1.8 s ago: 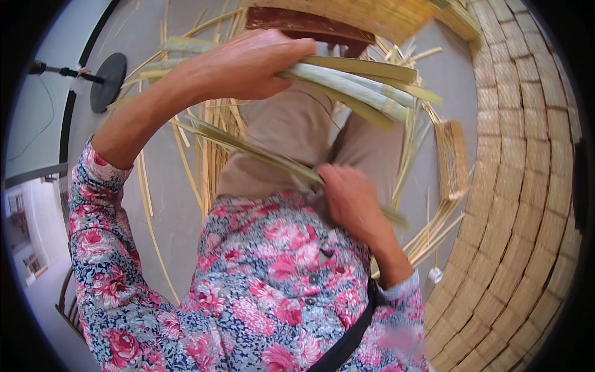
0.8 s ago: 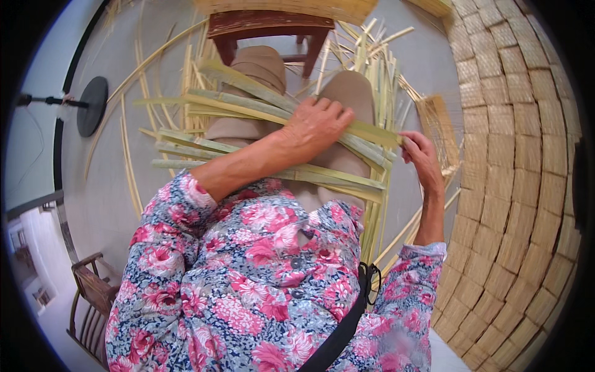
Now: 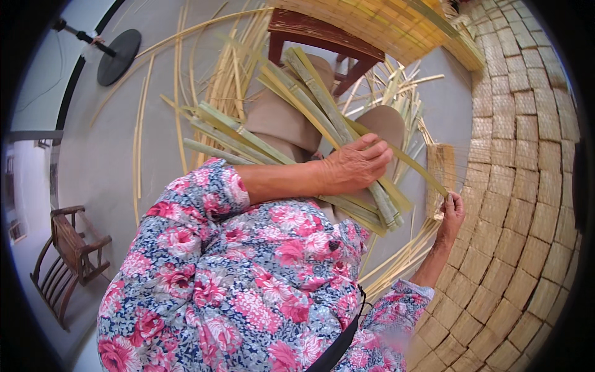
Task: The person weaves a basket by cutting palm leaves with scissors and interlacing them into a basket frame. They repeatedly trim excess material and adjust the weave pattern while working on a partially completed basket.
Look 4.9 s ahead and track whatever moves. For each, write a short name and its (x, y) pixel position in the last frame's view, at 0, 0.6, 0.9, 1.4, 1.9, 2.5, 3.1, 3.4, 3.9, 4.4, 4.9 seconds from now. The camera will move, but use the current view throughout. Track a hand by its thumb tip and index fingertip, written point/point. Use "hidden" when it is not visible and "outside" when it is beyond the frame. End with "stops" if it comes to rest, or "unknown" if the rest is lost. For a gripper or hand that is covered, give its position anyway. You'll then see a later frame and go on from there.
bundle of green strips: (330, 130) (334, 142) (330, 137) (328, 138) (328, 138) (343, 146) (334, 146) stops
long yellow-green strip: (358, 130) (429, 112) (374, 118) (376, 120) (335, 165) (315, 174) stops
flat green strip: hidden hidden hidden hidden hidden (361, 150) (360, 141) (376, 110) (360, 82) (539, 79) (523, 40)
partly woven yellow basket: (381, 23) (381, 23) (381, 23) (381, 23) (381, 23) (381, 23) (381, 23) (381, 23) (381, 23) (381, 23) outside
left hand: (372, 174)/(378, 164) (373, 173)/(377, 167) (376, 171)/(385, 163) (326, 53)/(324, 41) (289, 33)/(284, 37) (294, 106)/(304, 97) (296, 94)/(297, 91) (292, 53)/(287, 54) outside/(268, 11) unknown
right hand: (449, 196)/(447, 196) (457, 208)/(456, 206) (446, 199)/(443, 199) (442, 197)/(440, 196) (426, 218)/(423, 216) (411, 206)/(419, 194) (411, 194)/(412, 192) (437, 178)/(429, 181) (434, 174)/(429, 174) (486, 72)/(483, 66) (451, 37)/(448, 35)

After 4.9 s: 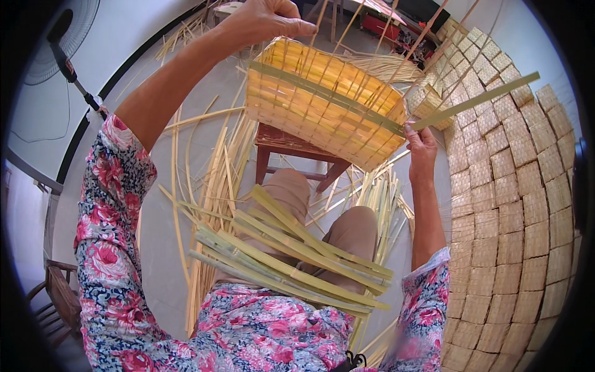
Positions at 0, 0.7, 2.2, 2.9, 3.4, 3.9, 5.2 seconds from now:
flat green strip: (474, 100) (478, 112) (501, 49) (339, 91) (353, 94) (343, 91) (342, 92)
partly woven yellow basket: (325, 104) (324, 111) (300, 99) (308, 97) (338, 118) (334, 119) (332, 124)
left hand: (306, 35)/(299, 27) (359, 74)/(362, 56) (355, 160)/(385, 164) (347, 179)/(375, 174) (370, 57)/outside (332, 92)/(347, 75) (322, 86)/(348, 65)
right hand: (408, 126)/(406, 124) (393, 136)/(395, 134) (405, 144)/(404, 141) (411, 134)/(406, 133) (413, 133)/(414, 133) (424, 137)/(416, 139) (422, 146)/(414, 142)

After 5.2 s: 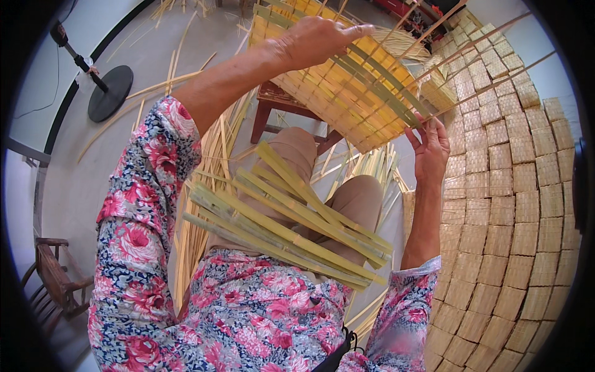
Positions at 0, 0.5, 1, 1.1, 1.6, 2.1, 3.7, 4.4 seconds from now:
flat green strip: (358, 51) (348, 55) (332, 34) (334, 32) (346, 40) (334, 33) hidden hidden
partly woven yellow basket: (339, 84) (332, 77) (330, 66) (330, 66) (333, 71) (325, 61) hidden hidden
left hand: (337, 42)/(370, 25) (333, 44)/(373, 28) (294, 37)/(322, 14) (292, 40)/(326, 18) (292, 32)/(320, 12) (290, 34)/(316, 16) (261, 186)/(271, 178) (267, 163)/(269, 161)
right hand: (434, 120)/(426, 114) (429, 118)/(424, 112) (437, 108)/(434, 100) (432, 107)/(434, 97) (431, 110)/(437, 106) (431, 109)/(431, 107) (375, 244)/(378, 236) (370, 248)/(372, 243)

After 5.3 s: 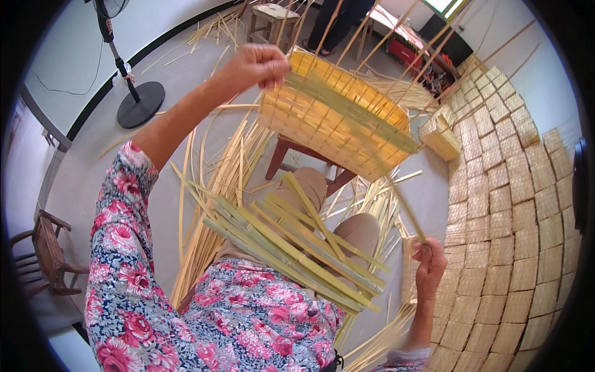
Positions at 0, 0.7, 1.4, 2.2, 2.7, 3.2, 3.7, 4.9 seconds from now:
flat green strip: (367, 149) (486, 132) (494, 152) (518, 167) (344, 74) (359, 83) (361, 84) (355, 97)
partly woven yellow basket: (335, 116) (341, 117) (336, 116) (333, 111) (319, 104) (338, 118) (341, 123) (336, 120)
left hand: (288, 73)/(285, 76) (346, 42)/(349, 11) (396, 100)/(406, 63) (405, 135)/(410, 134) (387, 157)/(398, 151) (326, 33)/outside (352, 77)/(354, 79) (336, 92)/(362, 79)
right hand: (426, 246)/(422, 243) (415, 145)/(414, 141) (395, 143)/(397, 143) (423, 159)/(423, 155) (419, 149)/(418, 145) (418, 137)/(420, 137) (426, 142)/(427, 145) (425, 146)/(424, 146)

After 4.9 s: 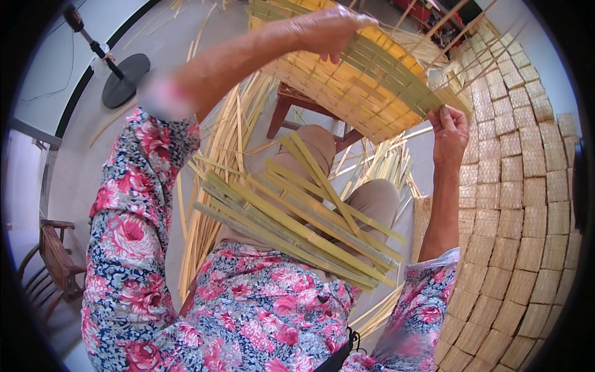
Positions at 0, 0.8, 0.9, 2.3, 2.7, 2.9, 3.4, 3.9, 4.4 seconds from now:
bundle of green strips: (325, 206) (325, 206) (325, 206) (318, 231) (320, 228) (320, 228) (324, 232) stops
small bundle of green strips: (284, 241) (284, 241) (284, 241) (274, 247) (271, 245) (270, 248) (274, 251) stops
flat green strip: (370, 46) (343, 27) (344, 32) (267, 6) stops
narrow green strip: hidden hidden hidden (182, 170) (182, 170) (182, 170) (188, 173) (184, 173) (137, 187)
left hand: (343, 42)/(373, 28) (299, 33)/(321, 6) (300, 30)/(322, 4) (203, 194)/(203, 189) (204, 179)/(209, 168) (206, 183)/(211, 168) (202, 184)/(195, 182) (197, 184)/(191, 180) (220, 204)/(223, 197)
right hand: (447, 108)/(445, 108) (454, 113)/(451, 110) (454, 112)/(450, 110) (331, 252)/(349, 222) (334, 253)/(351, 222) (335, 253)/(354, 221) (341, 255)/(358, 220) stops

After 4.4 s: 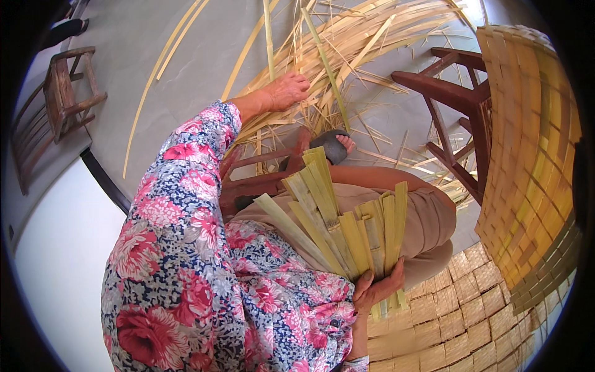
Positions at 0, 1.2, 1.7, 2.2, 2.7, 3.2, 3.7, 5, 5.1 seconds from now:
bundle of green strips: (374, 242) (376, 240) (375, 239) (377, 236) (373, 234) (378, 247) (375, 262) (366, 275) (369, 273)
small bundle of green strips: (330, 237) (338, 233) (339, 235) (340, 232) (335, 227) (332, 238) (326, 243) (323, 256) (325, 255)
thin pale bamboo sliver: hidden hidden (237, 107) (241, 63) outside hidden hidden hidden hidden
left hand: (295, 100)/(304, 96) (239, 107)/(238, 105) (237, 111)/(237, 113) (241, 62)/(241, 63) outside (196, 24)/(189, 16) (295, 66)/(304, 62) (440, 157)/(442, 152) (442, 152)/(446, 145)
right hand: (369, 272)/(403, 260) (378, 267)/(409, 255) (382, 265)/(413, 252) (383, 261)/(414, 249) (374, 256)/(405, 244) (343, 243)/(377, 233) (337, 258)/(372, 252) (352, 272)/(370, 261) (357, 269)/(375, 260)

